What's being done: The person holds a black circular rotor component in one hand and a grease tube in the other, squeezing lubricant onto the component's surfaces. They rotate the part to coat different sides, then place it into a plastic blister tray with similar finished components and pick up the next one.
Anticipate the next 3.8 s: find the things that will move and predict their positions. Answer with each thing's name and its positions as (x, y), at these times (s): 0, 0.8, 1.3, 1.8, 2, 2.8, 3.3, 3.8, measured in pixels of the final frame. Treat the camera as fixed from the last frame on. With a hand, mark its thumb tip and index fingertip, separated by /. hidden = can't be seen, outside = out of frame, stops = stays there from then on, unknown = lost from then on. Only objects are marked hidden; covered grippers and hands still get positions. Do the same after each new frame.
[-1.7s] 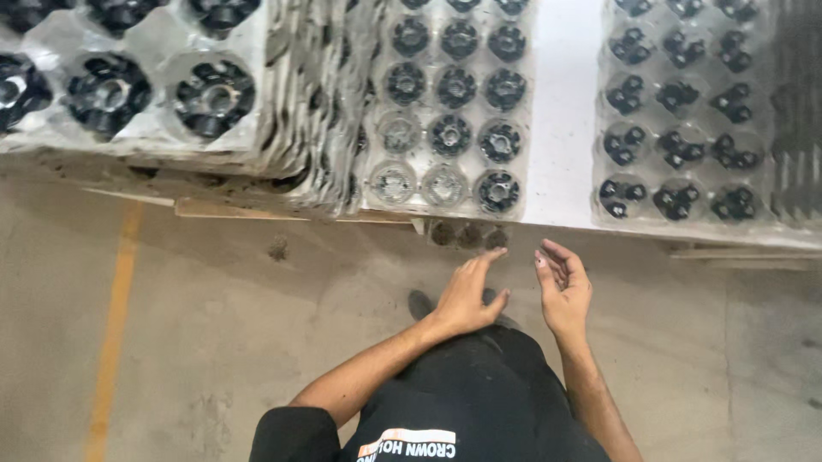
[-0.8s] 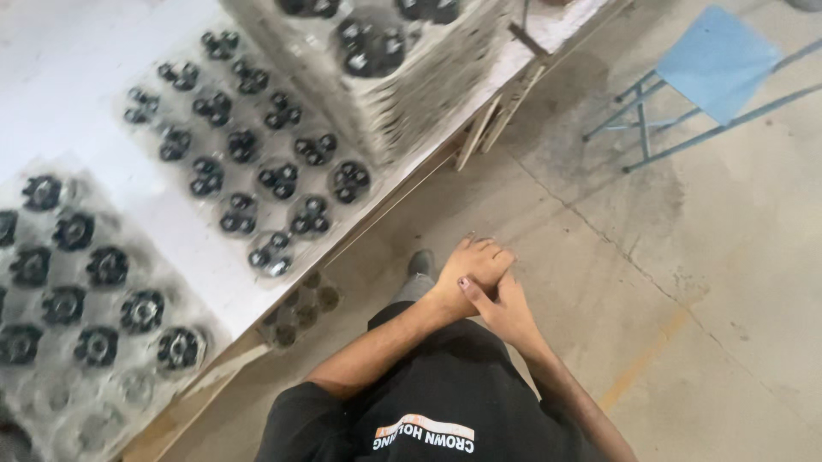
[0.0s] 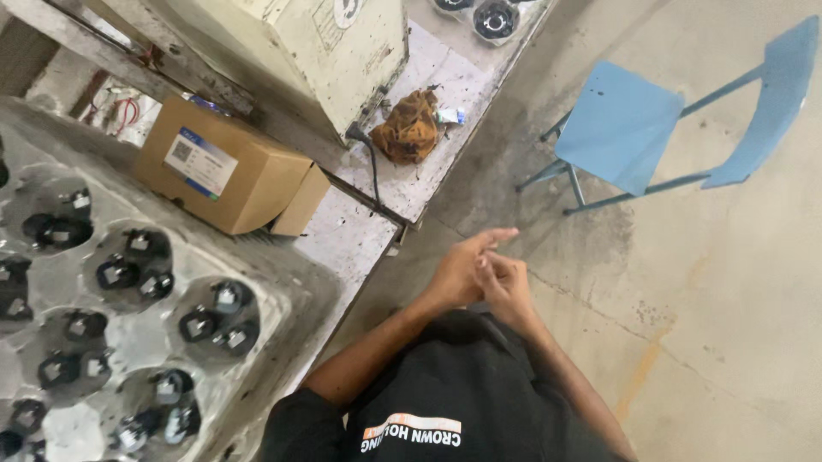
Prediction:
orange-brown rag: (407, 127) (412, 152) (414, 138) (421, 121) (417, 122) (450, 38) (512, 18) (524, 31)
white grease tube: (450, 115) (442, 125) (440, 98) (451, 67) (455, 60) (482, 19) (543, 5) (564, 14)
left hand: (501, 273)/(507, 230) (391, 157)/(386, 158) (400, 164)/(390, 158) (417, 148)/(406, 150) (422, 151)/(411, 153) (456, 94)/(450, 101) (490, 57)/(486, 58) (501, 70)/(496, 66)
right hand: (480, 258)/(478, 271) (433, 166)/(426, 144) (442, 157)/(435, 140) (451, 129)/(434, 118) (455, 124)/(439, 116) (484, 77)/(475, 77) (512, 78)/(502, 81) (528, 64)/(532, 83)

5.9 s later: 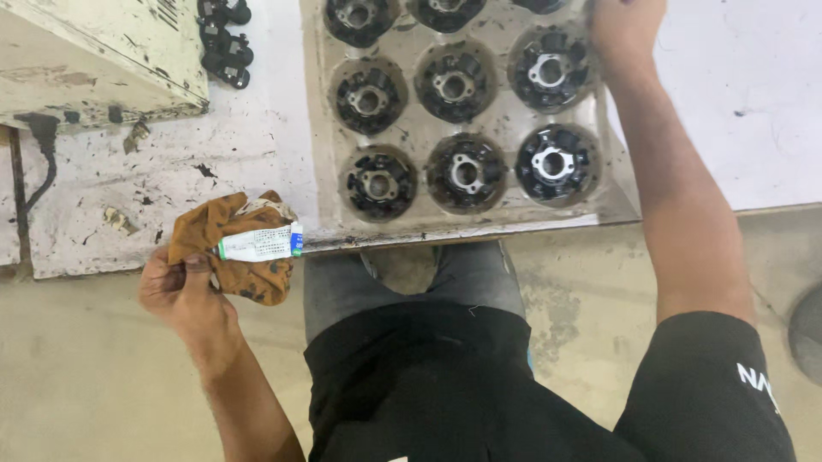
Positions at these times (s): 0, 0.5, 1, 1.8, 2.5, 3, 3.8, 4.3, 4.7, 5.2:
orange-brown rag: (231, 244) (235, 241) (252, 218) (351, 214) (351, 244) (359, 244) (366, 248) (368, 249) (368, 254) (366, 259)
white grease tube: (259, 244) (256, 225) (285, 218) (394, 264) (394, 284) (398, 287) (407, 287) (405, 288) (403, 291) (388, 299)
clear blister tray of rotors: hidden (649, 53) (645, 99) stops
left hand: (198, 251)/(194, 249) (194, 232)/(191, 232) (226, 216)/(219, 212) (348, 244)/(350, 231) (349, 267)/(341, 261) (355, 265)/(348, 251) (366, 274)/(358, 267) (370, 264)/(358, 262) (366, 267)/(355, 265) (341, 267)/(338, 254)

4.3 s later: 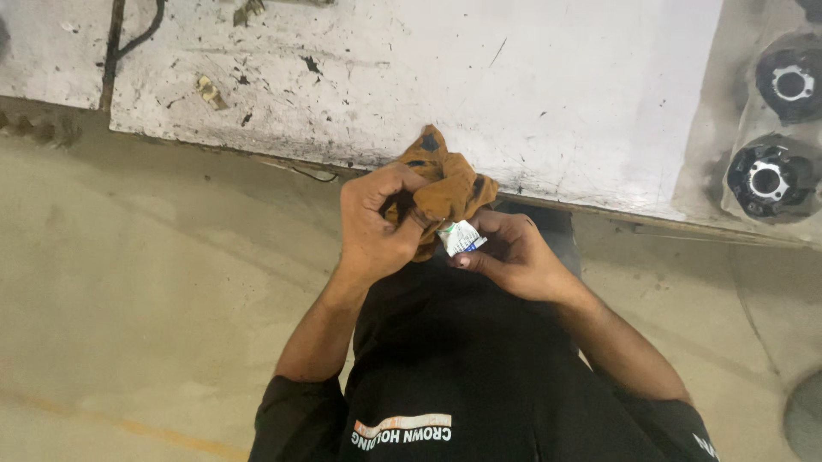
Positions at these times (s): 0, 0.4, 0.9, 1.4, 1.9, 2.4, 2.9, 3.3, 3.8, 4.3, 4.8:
orange-brown rag: (443, 186) (439, 190) (438, 198) (438, 192) (442, 187) (449, 185) (436, 188) (417, 188) (389, 188) (288, 128) (246, 88)
white grease tube: (461, 239) (460, 240) (448, 242) (441, 230) (463, 234) (468, 229) (459, 230) (454, 212) (445, 214) (491, 183) (581, 213)
left hand: (440, 202)/(429, 197) (435, 203)/(424, 199) (411, 197)/(407, 185) (411, 195)/(404, 185) (424, 201)/(410, 198) (410, 218)/(416, 205) (415, 217)/(404, 214) (400, 213)/(394, 215) (377, 210)/(376, 209) (264, 98)/(254, 90) (531, 145)/(553, 107)
right hand: (460, 259)/(455, 250) (456, 260)/(452, 255) (471, 267)/(464, 271) (460, 250)/(455, 244) (474, 255)/(465, 233) (472, 239)/(468, 218) (472, 229)/(476, 220) (452, 220)/(453, 200) (449, 221)/(453, 204) (499, 195)/(498, 177) (598, 228)/(595, 204)

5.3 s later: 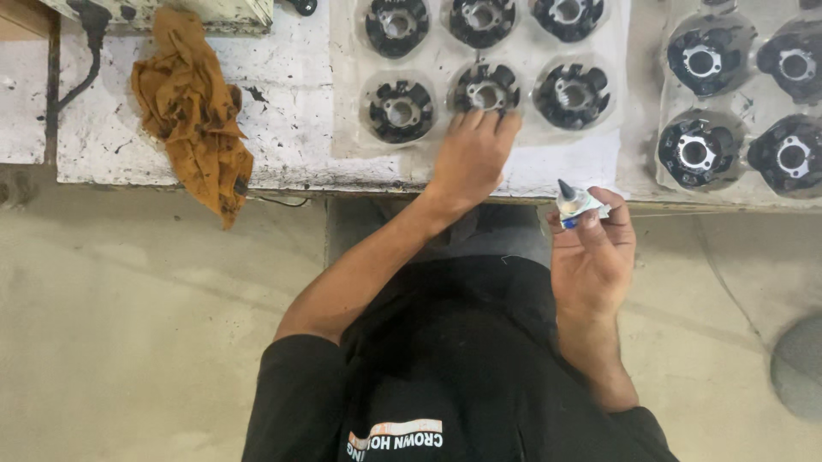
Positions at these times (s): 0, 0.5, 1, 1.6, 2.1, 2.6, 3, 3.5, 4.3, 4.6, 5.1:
white grease tube: (578, 205) (537, 207) (512, 217) (501, 260) (497, 265) (504, 268) (504, 268) (508, 260) (521, 250) (532, 229) (526, 222)
clear blister tray of rotors: (483, 64) (427, 109) stops
black circular rotor: (401, 112) (353, 139) (361, 197) (332, 229) (351, 234) (358, 233) (357, 228) (391, 226) (357, 198) (333, 132) (355, 142)
black circular rotor: (396, 24) (396, 24) (396, 24) (396, 24) (396, 24) (396, 24) (396, 24) (396, 24) (396, 24) (396, 24) (378, 55)
left hand: (496, 148)/(513, 121) (379, 166)/(360, 149) (393, 231)/(362, 180) (375, 260)/(397, 209) (401, 255)/(423, 210) (399, 251)/(422, 206) (353, 237)/(394, 207) (372, 222)/(403, 188) (327, 200)/(363, 168) (323, 103)/(332, 92) (399, 70)/(380, 54)
right hand: (593, 216)/(600, 195) (547, 215)/(560, 194) (514, 231)/(540, 210) (507, 262)/(533, 266) (501, 274)/(522, 282) (512, 273)/(527, 285) (518, 271)/(529, 285) (511, 260)/(541, 278) (520, 253)/(553, 258) (540, 238)/(571, 237) (541, 232)/(556, 206)

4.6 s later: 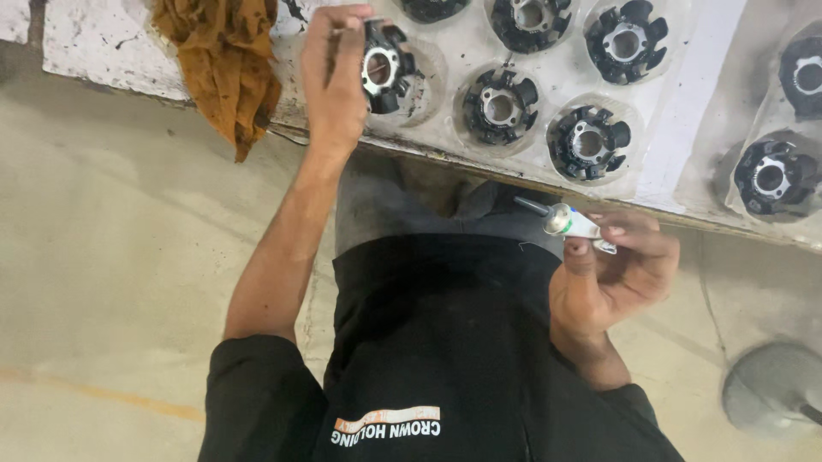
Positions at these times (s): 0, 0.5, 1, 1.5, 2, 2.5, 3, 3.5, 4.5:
white grease tube: (570, 223) (560, 213) (577, 203) (536, 263) (536, 278) (542, 278) (560, 265) (551, 259) (575, 257)
black circular rotor: (380, 68) (409, 87) stops
black circular rotor: (433, 6) outside (453, 141) (423, 218) (447, 222) (448, 217) (448, 203) (461, 204) outside
left hand: (361, 30)/(373, 18) (452, 7)/outside (442, 163)/(443, 126) (414, 252)/(453, 187) (435, 260)/(485, 205) (422, 241)/(478, 200) (404, 199)/(447, 163) (417, 191)/(461, 165) outside
right hand: (577, 235)/(611, 241) (574, 227)/(596, 202) (582, 218)/(599, 194) (535, 269)/(567, 276) (527, 302)/(563, 297) (537, 292)/(568, 296) (559, 275)/(596, 284) (548, 269)/(585, 279) (585, 265)/(619, 277)

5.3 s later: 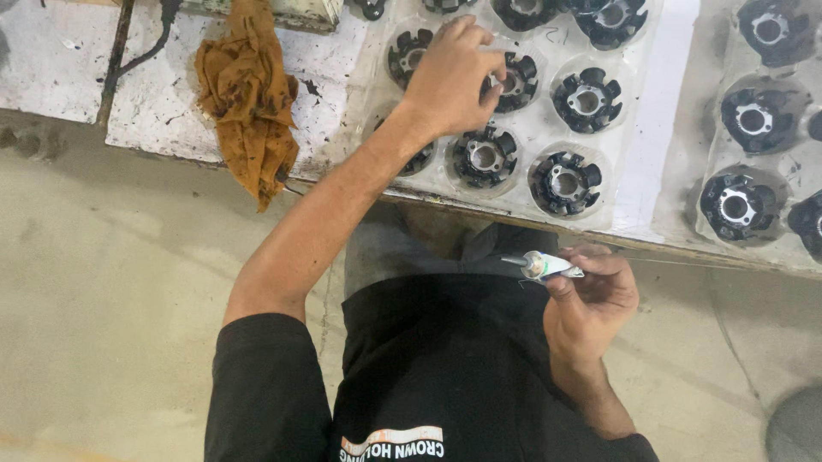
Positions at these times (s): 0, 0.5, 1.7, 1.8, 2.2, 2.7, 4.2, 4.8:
white grease tube: (546, 266) (550, 269) (544, 299) (543, 299) (545, 303) (544, 307) (556, 308) (583, 280)
black circular rotor: (509, 81) (522, 98) (456, 227) (458, 228) (458, 231) (455, 233) (461, 235) (462, 158)
left hand: (493, 89)/(494, 77) (516, 114)/(503, 107) (461, 270)/(484, 220) (462, 270)/(489, 221) (445, 266)/(496, 224) (440, 263)/(494, 224) (438, 237)/(476, 212) (419, 146)/(464, 130)
right hand: (549, 278)/(580, 267) (551, 281)/(580, 265) (546, 302)/(583, 312) (546, 303)/(582, 314) (549, 309)/(576, 318) (551, 312)/(574, 323) (553, 308)/(584, 326) (573, 286)/(615, 294)

